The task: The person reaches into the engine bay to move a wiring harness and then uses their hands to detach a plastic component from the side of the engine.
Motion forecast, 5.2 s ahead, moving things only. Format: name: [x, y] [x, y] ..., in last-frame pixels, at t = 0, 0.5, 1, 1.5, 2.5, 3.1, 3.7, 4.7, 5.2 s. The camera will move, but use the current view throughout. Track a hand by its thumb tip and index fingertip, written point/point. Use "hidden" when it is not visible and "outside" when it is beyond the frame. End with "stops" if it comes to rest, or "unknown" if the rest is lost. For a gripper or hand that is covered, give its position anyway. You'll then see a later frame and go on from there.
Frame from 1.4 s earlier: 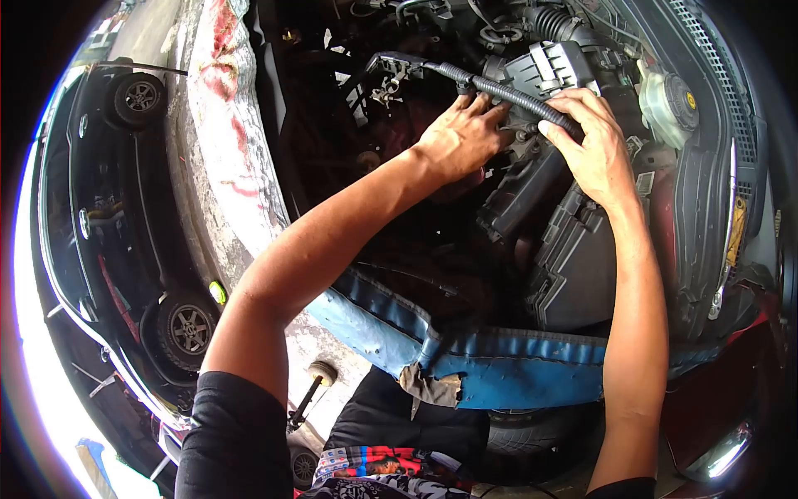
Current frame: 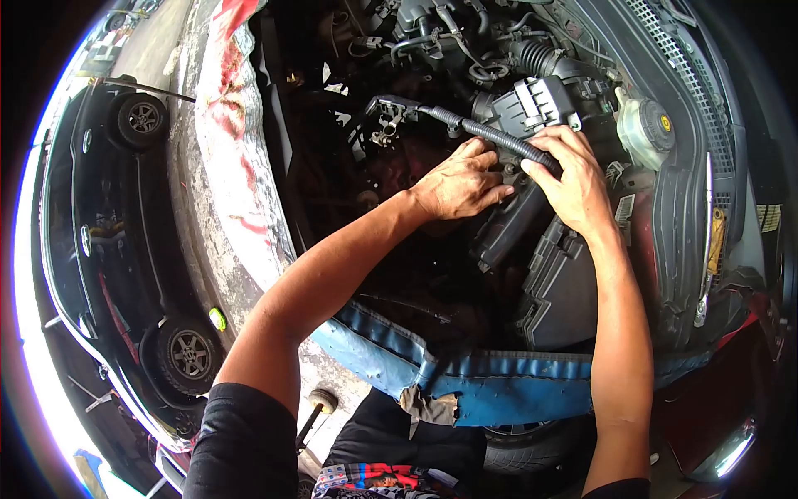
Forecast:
metal T-handle socket wrench: hidden hidden hidden [496, 172] [483, 173] [484, 173] [485, 174] [487, 167] [489, 193]
left hand: [498, 197]/[497, 183] [481, 199]/[494, 160] [490, 192]/[501, 174] [483, 175]/[502, 169] [488, 146]/[489, 155] [500, 187]/[492, 174] [520, 183]/[474, 119] [508, 176]/[497, 130] [496, 205]/[510, 180]

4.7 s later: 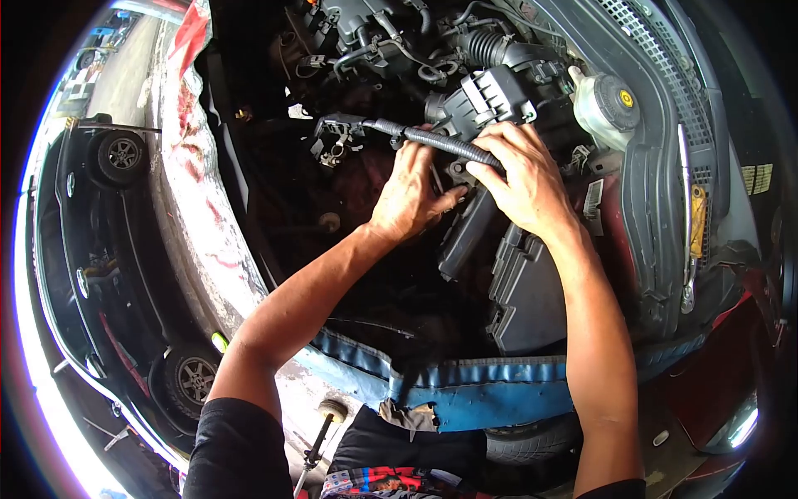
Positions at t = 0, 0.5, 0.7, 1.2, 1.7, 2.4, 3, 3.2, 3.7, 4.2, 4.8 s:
metal T-handle socket wrench: [435, 176] [441, 202] [442, 195] [442, 176] [444, 175] [446, 174] [434, 174] [433, 177] [430, 185] [449, 199] [450, 175]
left hand: [458, 181]/[440, 136] [450, 212]/[462, 184] [439, 183]/[454, 155] [446, 161]/[455, 164] [454, 199]/[460, 187] [429, 185]/[449, 165] [449, 180]/[432, 145] [431, 184]/[447, 161] [439, 185]/[446, 142] [443, 209]/[457, 196] [442, 178]/[456, 173]

